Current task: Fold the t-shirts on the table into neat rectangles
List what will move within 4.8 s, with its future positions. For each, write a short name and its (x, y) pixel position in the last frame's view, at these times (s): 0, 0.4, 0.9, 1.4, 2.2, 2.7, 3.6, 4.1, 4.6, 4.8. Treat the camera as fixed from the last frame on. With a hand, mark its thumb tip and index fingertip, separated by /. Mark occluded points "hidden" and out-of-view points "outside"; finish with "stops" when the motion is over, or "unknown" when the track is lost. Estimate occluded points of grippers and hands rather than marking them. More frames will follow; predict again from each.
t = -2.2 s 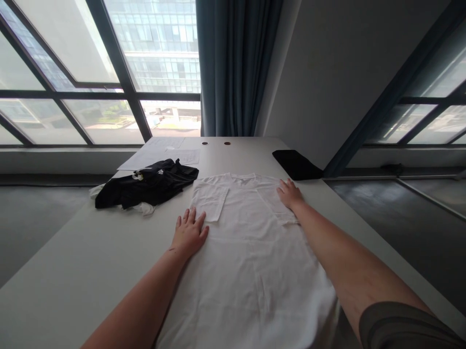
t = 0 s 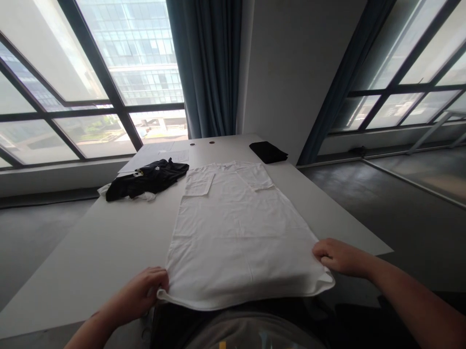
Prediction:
white t-shirt: (239, 223) (236, 226) (238, 222) (239, 220) (237, 211) (234, 211) (232, 207) (233, 210) (244, 205) (246, 209)
left hand: (158, 295)/(163, 297) (174, 260)/(175, 257) (189, 250)/(189, 235) (198, 211)/(197, 208) (205, 175)/(200, 171) (199, 185)/(195, 178) (180, 268)/(176, 271) (186, 264)/(179, 263) (235, 241)/(235, 236) (233, 248)/(235, 228)
right hand: (323, 263)/(329, 268) (280, 224)/(274, 216) (279, 208)/(277, 198) (271, 191)/(271, 186) (254, 172)/(257, 167) (254, 170)/(257, 167) (185, 175)/(189, 172) (200, 167)/(201, 169) unknown

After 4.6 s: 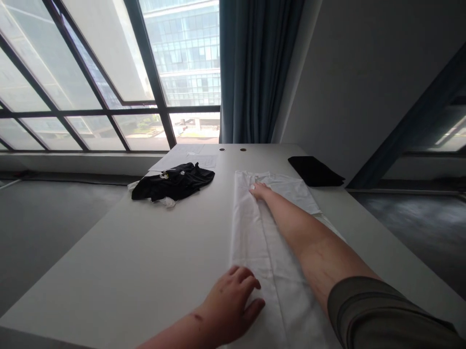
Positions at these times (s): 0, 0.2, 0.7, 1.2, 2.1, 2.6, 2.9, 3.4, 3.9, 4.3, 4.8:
white t-shirt: (278, 247) (276, 246) (263, 236) (266, 235) (270, 252) (276, 247) (266, 244) (249, 240) (245, 235) (245, 234) (253, 227)
left hand: (260, 307)/(260, 296) (254, 309)/(260, 276) (224, 272)/(229, 250) (216, 320)/(217, 318) outside outside (290, 336)/outside (217, 320)/(236, 325) (236, 314)/(248, 292) outside/(241, 304) (252, 308)/(257, 271)

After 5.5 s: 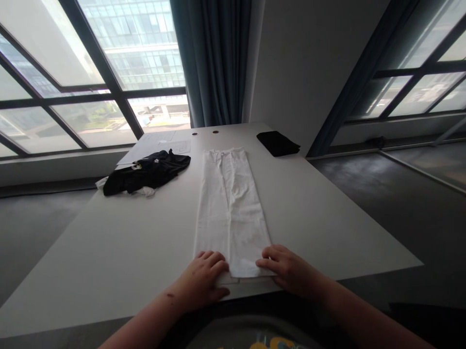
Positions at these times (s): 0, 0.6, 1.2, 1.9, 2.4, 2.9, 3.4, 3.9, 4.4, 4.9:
white t-shirt: (230, 204) (229, 206) (229, 206) (232, 203) (229, 203) (228, 201) (228, 202) (229, 204) (228, 194) (229, 202)
left hand: (225, 291)/(227, 273) (211, 280)/(211, 283) (242, 267)/(247, 242) (227, 204)/(229, 194) (220, 184)/(216, 177) (220, 184)/(216, 176) (218, 183)/(215, 176) (209, 162)/(209, 159) (208, 157)/(207, 152) (200, 180)/(206, 180)
right hand: (271, 271)/(258, 267) (276, 276)/(264, 270) (278, 295)/(257, 264) (241, 195)/(239, 188) (228, 162)/(230, 159) (225, 162)/(226, 156) (229, 157)/(229, 155) (242, 156)/(240, 155) (245, 152)/(245, 147) (249, 174)/(245, 172)

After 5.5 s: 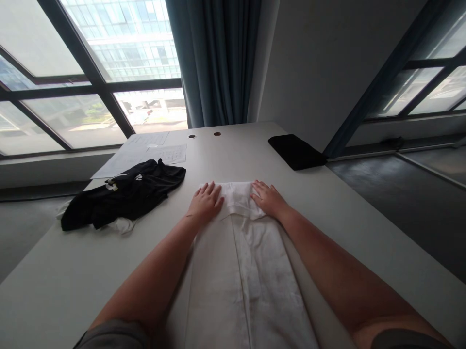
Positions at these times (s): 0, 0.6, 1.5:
white t-shirt: (239, 252) (239, 259) (239, 274)
left hand: (220, 197)/(219, 188) (203, 202)/(207, 191) (222, 240)/(231, 223)
right hand: (254, 193)/(251, 184) (263, 199)/(260, 187) (258, 231)/(250, 214)

